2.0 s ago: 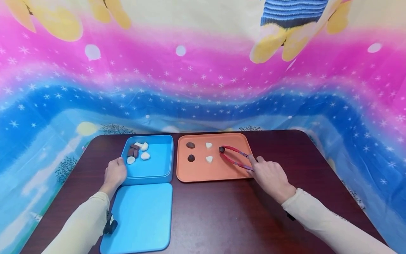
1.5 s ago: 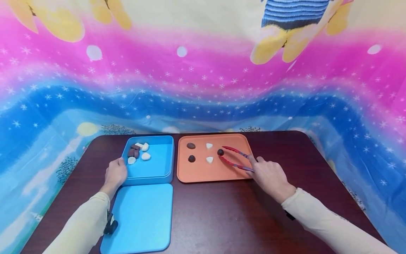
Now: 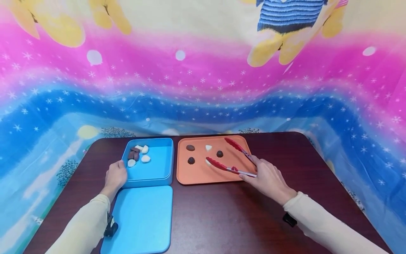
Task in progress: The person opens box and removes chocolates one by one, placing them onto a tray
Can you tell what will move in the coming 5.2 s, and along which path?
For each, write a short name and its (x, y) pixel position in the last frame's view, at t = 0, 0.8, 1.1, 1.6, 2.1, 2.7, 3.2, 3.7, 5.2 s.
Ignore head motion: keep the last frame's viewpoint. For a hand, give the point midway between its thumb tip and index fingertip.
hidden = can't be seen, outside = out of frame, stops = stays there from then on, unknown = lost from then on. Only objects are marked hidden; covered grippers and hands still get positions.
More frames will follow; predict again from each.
red-tipped metal tongs: (241, 162) (231, 162) (228, 162) (216, 162) (203, 165) (190, 164) (180, 165) (172, 165) (162, 165)
right hand: (249, 166) (237, 165) (233, 166) (223, 168) (209, 172) (195, 168) (185, 170) (177, 167) (168, 169)

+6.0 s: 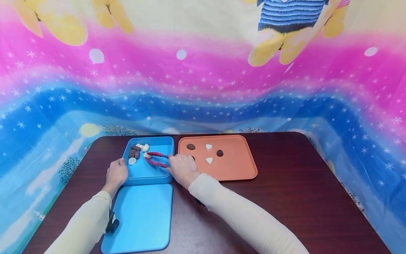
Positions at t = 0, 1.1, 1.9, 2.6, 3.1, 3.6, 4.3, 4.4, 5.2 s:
red-tipped metal tongs: (164, 161) (171, 160) (188, 161) (203, 163) (219, 162) (234, 157) (240, 155) (241, 155) (244, 151)
white shell-shaped chocolate: (147, 156) (147, 150) (163, 148) (180, 148) (196, 146) (213, 141) (223, 143) stops
right hand: (170, 166) (178, 166) (195, 167) (213, 168) (228, 167) (243, 163) (250, 162) (251, 162) (252, 157)

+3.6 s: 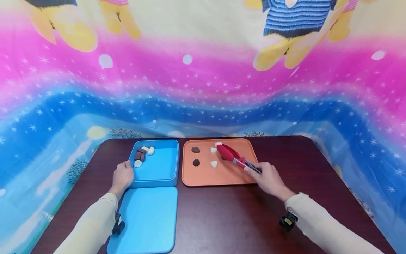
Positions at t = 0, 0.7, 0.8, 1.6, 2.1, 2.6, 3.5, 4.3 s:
red-tipped metal tongs: (239, 160) (245, 159) (246, 159) (249, 155) (243, 155) (236, 160) (222, 162) (199, 163)
white shell-shaped chocolate: (218, 145) (228, 147) stops
right hand: (248, 166) (255, 165) (256, 165) (257, 161) (253, 161) (244, 166) (227, 168) (205, 167)

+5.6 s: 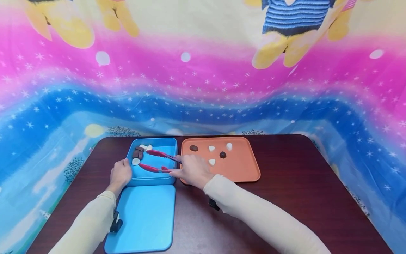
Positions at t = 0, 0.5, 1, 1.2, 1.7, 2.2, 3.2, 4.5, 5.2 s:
red-tipped metal tongs: (166, 163) (161, 163) (156, 163) (156, 164) (155, 164) (152, 164) (163, 163) (194, 166) (212, 167)
round white chocolate: (135, 162) (135, 162) (135, 162) (135, 162) (135, 162) (134, 162) (141, 157) (168, 156) (185, 155)
right hand: (173, 167) (167, 168) (163, 168) (163, 168) (163, 170) (161, 171) (172, 168) (203, 172) (220, 172)

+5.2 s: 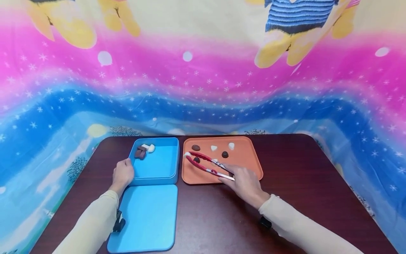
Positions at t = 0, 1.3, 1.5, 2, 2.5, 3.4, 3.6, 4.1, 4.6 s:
red-tipped metal tongs: (214, 167) (255, 164) (257, 164) (257, 165) (260, 166) (252, 165) (248, 163) (235, 163) (220, 163)
round white chocolate: (187, 155) (232, 149) (234, 150) (235, 153) stops
right hand: (222, 172) (265, 170) (267, 170) (268, 171) (270, 171) (259, 169) (255, 167) (240, 167) (226, 167)

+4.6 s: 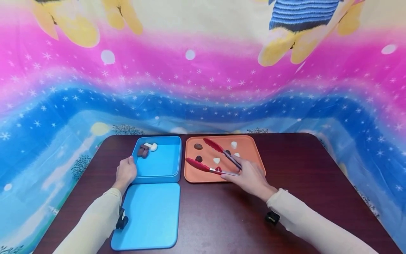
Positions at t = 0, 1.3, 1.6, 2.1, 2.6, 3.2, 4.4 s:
red-tipped metal tongs: (223, 162) (185, 160) (181, 159) (176, 157) (172, 156) (171, 154) (167, 153)
right hand: (229, 166) (190, 165) (185, 163) (181, 161) (178, 160) (176, 160) (173, 161)

